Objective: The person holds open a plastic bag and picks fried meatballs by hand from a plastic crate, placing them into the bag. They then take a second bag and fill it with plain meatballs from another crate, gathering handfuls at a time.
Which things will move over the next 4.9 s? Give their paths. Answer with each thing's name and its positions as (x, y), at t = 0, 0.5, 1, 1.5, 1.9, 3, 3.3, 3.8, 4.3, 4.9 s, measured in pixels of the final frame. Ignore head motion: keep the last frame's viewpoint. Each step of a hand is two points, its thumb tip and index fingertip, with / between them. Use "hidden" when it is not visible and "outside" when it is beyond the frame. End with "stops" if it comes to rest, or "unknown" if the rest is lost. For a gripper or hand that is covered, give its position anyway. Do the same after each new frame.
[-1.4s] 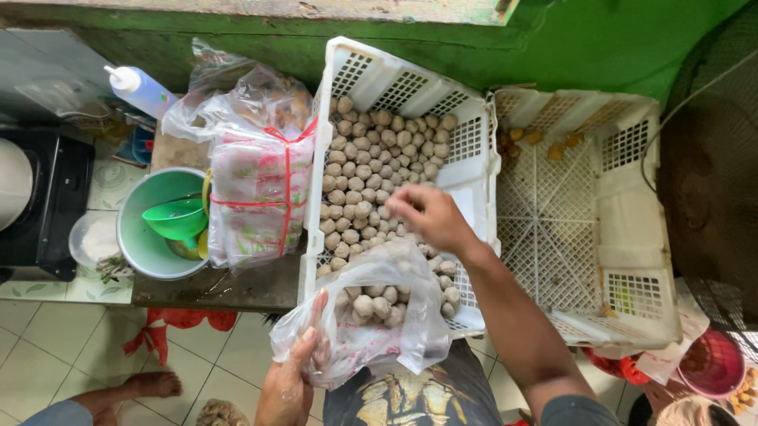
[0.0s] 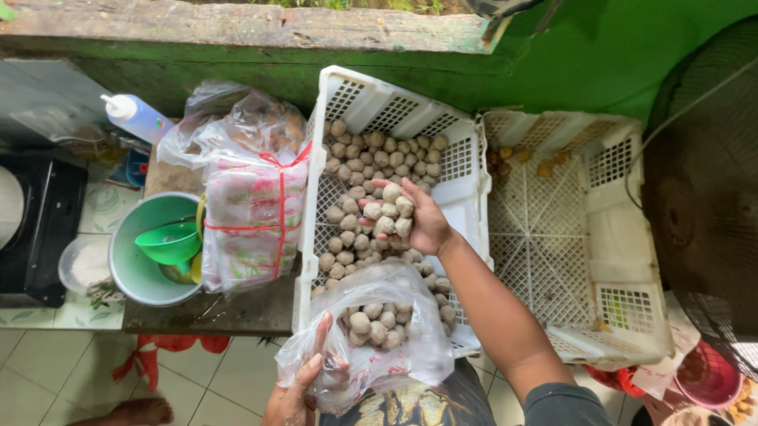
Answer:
clear plastic bag with red print: (370, 335) (380, 330) (372, 327) (360, 332) (359, 335) (361, 316) (364, 329) (366, 344) (369, 328) (358, 318)
handful of grey meatballs: (390, 212) (407, 200) (447, 295) hidden hidden hidden hidden hidden hidden hidden
handful of grey meatballs: hidden hidden hidden hidden (347, 154) (385, 333) hidden hidden hidden hidden
handful of grey meatballs: hidden hidden hidden hidden hidden hidden hidden (350, 222) (398, 201) (394, 345)
left hand: (315, 360)/(322, 322) (325, 350)/(332, 314) (332, 342)/(336, 304) (300, 339)/(320, 307) (312, 357)/(322, 322) (330, 342)/(335, 302) (305, 347)/(318, 313) (303, 388)/(311, 351) (305, 366)/(312, 329) (323, 355)/(333, 313)
right hand: (408, 178)/(375, 183) (396, 206)/(393, 195) (474, 265)/(419, 282) (427, 250)/(396, 268) (325, 179)/(335, 145) (408, 291)/(364, 294) (422, 255)/(389, 272) (336, 236)/(336, 206) (407, 171)/(384, 176) (394, 315)/(365, 327)

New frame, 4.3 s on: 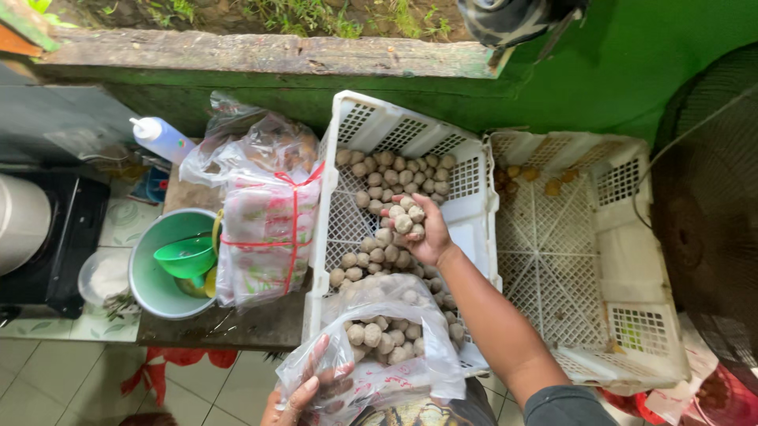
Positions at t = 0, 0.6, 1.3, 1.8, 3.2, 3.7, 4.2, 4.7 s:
clear plastic bag with red print: (377, 346) (367, 335) (378, 360) (372, 347) (402, 340) (395, 346) (385, 344) (389, 336)
handful of grey meatballs: (406, 219) (402, 363) hidden hidden hidden hidden hidden hidden
left hand: (313, 382)/(320, 345) (331, 371)/(342, 329) (316, 413)/(327, 376) (318, 388)/(328, 352) (308, 382)/(340, 338) (348, 408)/(363, 370) (347, 403)/(360, 362) (350, 400)/(360, 353)
right hand: (415, 189)/(392, 194) (402, 332)/(373, 344) (342, 196)/(368, 161) (344, 162)/(348, 151) (558, 399)/(541, 377) (363, 177)/(384, 142) (354, 176)/(362, 150) (368, 185)/(368, 166)

